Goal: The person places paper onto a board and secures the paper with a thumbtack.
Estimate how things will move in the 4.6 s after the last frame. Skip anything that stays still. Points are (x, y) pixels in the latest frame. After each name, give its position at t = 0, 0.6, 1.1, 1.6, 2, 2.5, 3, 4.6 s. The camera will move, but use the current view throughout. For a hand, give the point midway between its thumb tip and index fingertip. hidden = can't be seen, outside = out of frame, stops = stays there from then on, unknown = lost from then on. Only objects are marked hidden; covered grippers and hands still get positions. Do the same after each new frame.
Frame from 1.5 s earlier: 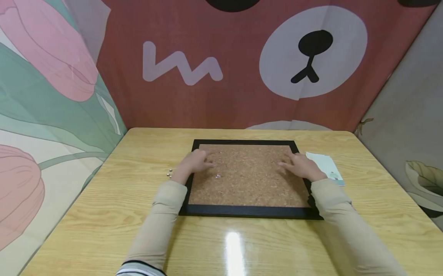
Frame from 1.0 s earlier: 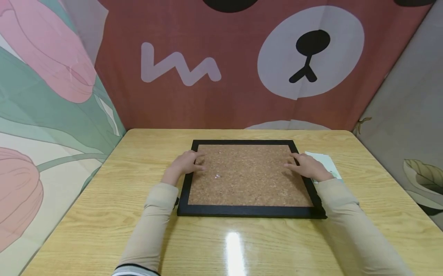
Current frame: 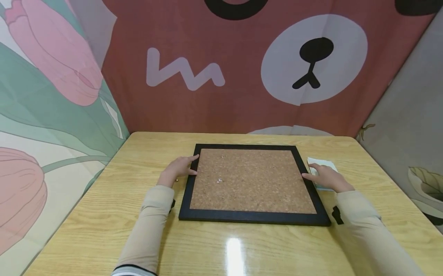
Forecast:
right hand: (308, 170) (322, 171) (329, 182) (328, 183) (329, 183) (331, 180) (343, 175) (350, 167)

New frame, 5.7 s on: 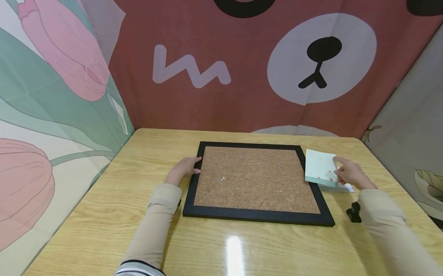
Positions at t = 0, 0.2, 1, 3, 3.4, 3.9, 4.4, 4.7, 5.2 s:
pale green illustrated note paper: (322, 168) (318, 167) (308, 167) (288, 162) (285, 162) (279, 162) (273, 163) (267, 164) (261, 165)
right hand: (338, 166) (334, 165) (323, 164) (302, 157) (300, 157) (293, 158) (287, 158) (282, 163) (276, 165)

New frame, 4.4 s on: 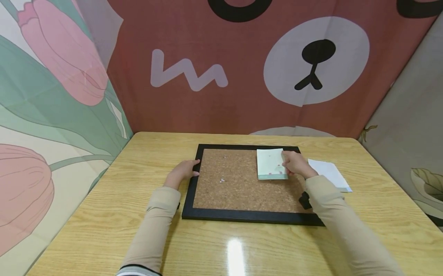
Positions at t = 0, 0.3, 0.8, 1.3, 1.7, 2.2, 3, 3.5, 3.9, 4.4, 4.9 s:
pale green illustrated note paper: (271, 164) (265, 165) (259, 166) (254, 165) (248, 166) (243, 165) (232, 166) (226, 166) (225, 163) (220, 162) (217, 163)
right hand: (285, 158) (280, 164) (274, 166) (268, 165) (259, 162) (254, 164) (243, 165) (239, 165) (237, 162) (233, 162) (230, 162)

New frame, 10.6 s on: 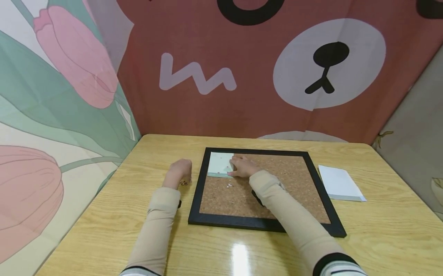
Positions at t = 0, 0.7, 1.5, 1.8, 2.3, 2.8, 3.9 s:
left hand: (190, 181) (186, 181) (189, 175) (190, 172) (192, 171) (194, 174) (203, 174)

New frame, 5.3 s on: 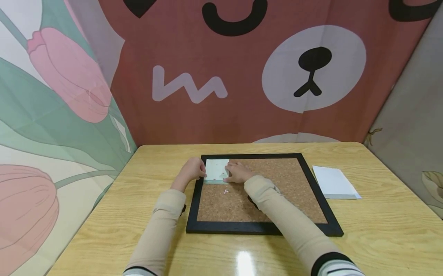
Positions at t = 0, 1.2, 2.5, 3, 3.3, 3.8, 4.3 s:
small metal thumbtack: (206, 176) (214, 162) (217, 165) (217, 165) hidden hidden hidden
left hand: (207, 176) (214, 163) (215, 164) (217, 164) stops

